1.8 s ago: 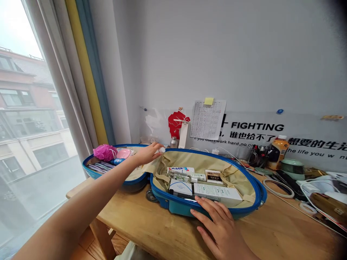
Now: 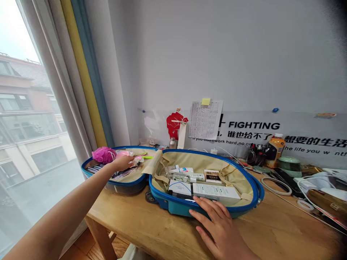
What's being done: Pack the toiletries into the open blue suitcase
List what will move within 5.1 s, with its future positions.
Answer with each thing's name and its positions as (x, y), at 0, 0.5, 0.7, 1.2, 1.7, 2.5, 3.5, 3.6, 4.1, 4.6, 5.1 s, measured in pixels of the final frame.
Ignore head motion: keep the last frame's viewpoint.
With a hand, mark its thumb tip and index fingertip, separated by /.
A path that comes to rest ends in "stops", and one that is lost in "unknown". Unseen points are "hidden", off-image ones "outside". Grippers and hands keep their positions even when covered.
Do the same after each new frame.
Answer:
pink bath pouf: (104, 155) (104, 155) (104, 155) (104, 155) (104, 155) (104, 155) (148, 150) (151, 149) (174, 156) (196, 160) (228, 164)
small blue bottle: (118, 163) (118, 163) (118, 163) (118, 163) (118, 163) (119, 162) (192, 157) (194, 162) (199, 173) stops
small white and pink packet: (136, 160) (160, 150) (173, 155) (178, 164) (179, 167) stops
left hand: (136, 165)/(135, 163) (161, 154)/(161, 150) (175, 159)/(174, 155) (179, 165)/(179, 162) (178, 162)/(178, 158) (124, 165)/(123, 161) (192, 163)/(196, 154) (193, 167)/(198, 159) (200, 175)/(200, 168) unknown

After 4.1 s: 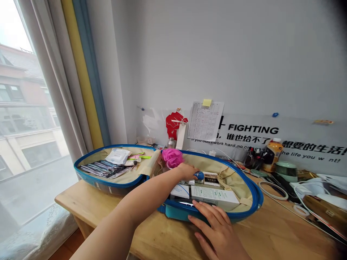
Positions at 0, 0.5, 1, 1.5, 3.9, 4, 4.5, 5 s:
pink bath pouf: (172, 157) (196, 162) (229, 168) (229, 178) (219, 175) stops
small cream bottle: (131, 163) (131, 163) (131, 163) (131, 163) (184, 162) (184, 163) (184, 165) (185, 168)

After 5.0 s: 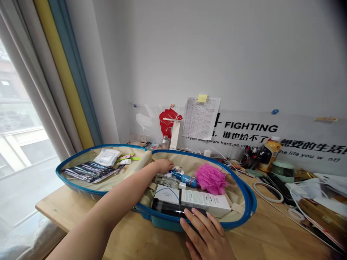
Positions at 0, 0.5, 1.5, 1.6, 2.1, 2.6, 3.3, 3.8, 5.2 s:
slim green and pink packet: (125, 162) (125, 162) hidden hidden hidden hidden (179, 196) (177, 205) (177, 205)
slim green and pink packet: (126, 157) (126, 157) (126, 157) (126, 157) (126, 157) (126, 157) (126, 157) (129, 152) (177, 192)
left hand: (173, 171)/(173, 167) (172, 168)/(172, 164) (140, 144)/(137, 139) (136, 146)/(133, 141) (128, 161)/(127, 155) unknown

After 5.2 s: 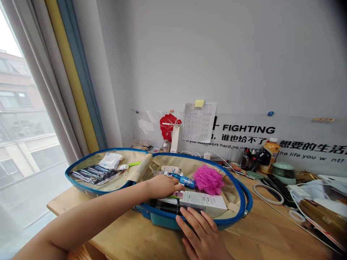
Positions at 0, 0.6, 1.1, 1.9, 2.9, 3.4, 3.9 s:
slim lime green packet: (134, 164) (134, 164) (135, 163) (147, 146) (166, 192) stops
small white tube: (123, 167) (123, 167) (123, 167) (123, 167) (123, 167) (125, 166) (130, 150)
left hand: (174, 190)/(181, 189) (179, 197)/(184, 186) (137, 162)/(136, 157) (147, 152)/(145, 149) (162, 172)/(166, 167) (126, 169)/(126, 165) (132, 156)/(133, 152)

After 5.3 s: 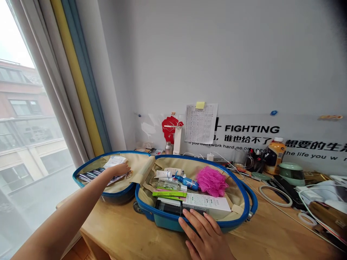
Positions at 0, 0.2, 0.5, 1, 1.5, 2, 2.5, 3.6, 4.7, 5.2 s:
tiny cosmetic vial: (128, 174) (130, 173) (132, 172) (135, 169) (169, 161) (172, 168) (172, 169) hidden hidden hidden
left hand: (133, 171)/(132, 168) (131, 174)/(129, 172) (134, 177)/(131, 175) (138, 173)/(137, 169) (171, 166)/(170, 162) (174, 172)/(173, 169) (173, 170)/(172, 167) unknown

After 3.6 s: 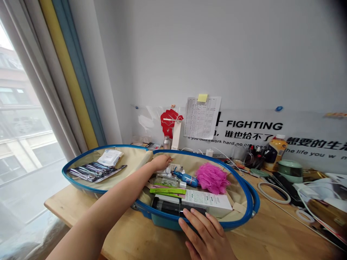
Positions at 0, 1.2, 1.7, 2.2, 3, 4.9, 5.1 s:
toothbrush multipack: (94, 172) (94, 172) (94, 172) (94, 172) (94, 172) (110, 139) (143, 139)
white soft packet: (110, 157) (110, 157) (110, 157) (110, 154) (169, 156) (164, 167) (164, 167)

